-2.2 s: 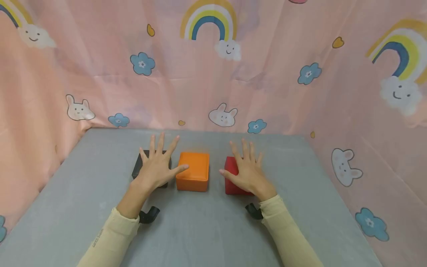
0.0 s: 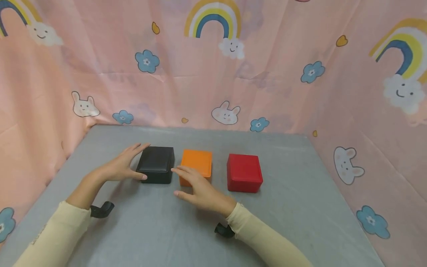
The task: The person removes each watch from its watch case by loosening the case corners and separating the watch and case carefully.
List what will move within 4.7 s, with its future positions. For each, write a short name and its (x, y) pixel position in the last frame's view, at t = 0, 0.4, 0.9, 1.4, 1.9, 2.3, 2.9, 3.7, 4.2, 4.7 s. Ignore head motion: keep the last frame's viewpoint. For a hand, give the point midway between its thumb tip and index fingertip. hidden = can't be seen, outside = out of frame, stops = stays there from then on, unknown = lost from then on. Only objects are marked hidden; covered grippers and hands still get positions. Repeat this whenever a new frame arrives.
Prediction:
left hand: (157, 160) (158, 160) (158, 163) (157, 160) (155, 160) (157, 160) (158, 160) (158, 158) (157, 154) (158, 149)
right hand: (180, 180) (173, 190) (174, 183) (173, 175) (173, 170) stops

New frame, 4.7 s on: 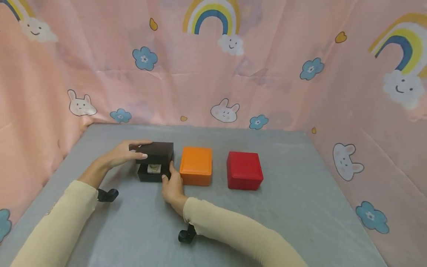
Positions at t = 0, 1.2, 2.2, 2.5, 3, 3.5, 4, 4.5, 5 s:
left hand: (157, 148) (154, 132) (147, 131) (145, 134) (146, 145) (150, 156) (155, 161) (158, 161) (160, 162)

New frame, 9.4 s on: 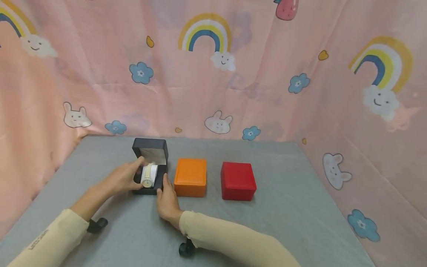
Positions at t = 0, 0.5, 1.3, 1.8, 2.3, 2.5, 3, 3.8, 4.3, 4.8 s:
gold and silver wristwatch: (147, 180) (148, 180) (148, 177) (148, 176) (146, 171) (145, 171) (140, 171) (142, 175) (149, 176) (153, 179)
white watch cushion: (149, 175) (150, 175) (150, 173) (150, 172) (147, 168) (146, 168) (140, 168) (143, 172) (151, 175) (153, 177)
left hand: (152, 175) (153, 177) (152, 172) (153, 170) (151, 165) (149, 164) (144, 165) (148, 169) (155, 171) (159, 174)
right hand: (169, 179) (170, 180) (169, 179) (169, 178) (169, 179) (169, 178) (165, 179) (163, 173) (157, 174) (156, 177)

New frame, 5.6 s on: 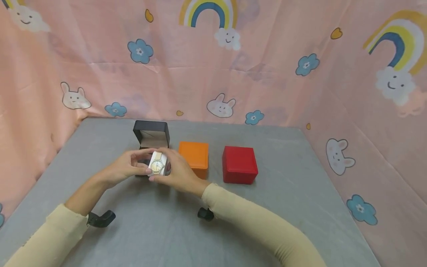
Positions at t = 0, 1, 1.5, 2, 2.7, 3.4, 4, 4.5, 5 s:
gold and silver wristwatch: (157, 165) (155, 167) (157, 166) (159, 163) (161, 167) (160, 170) (162, 168) (166, 165) (168, 165)

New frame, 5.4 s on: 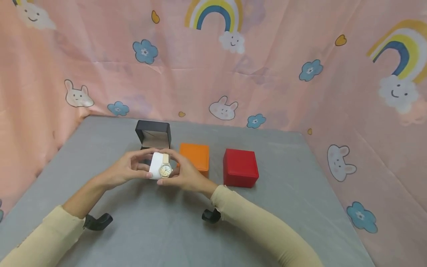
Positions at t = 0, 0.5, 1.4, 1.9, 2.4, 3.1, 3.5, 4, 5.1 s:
gold and silver wristwatch: (165, 169) (166, 165) (169, 166) (169, 166) (168, 165) (170, 164) (170, 165) (171, 164) (173, 161)
right hand: (165, 166) (166, 163) (168, 163) (167, 164) (168, 163) (170, 162) (170, 164) (171, 163) (176, 152)

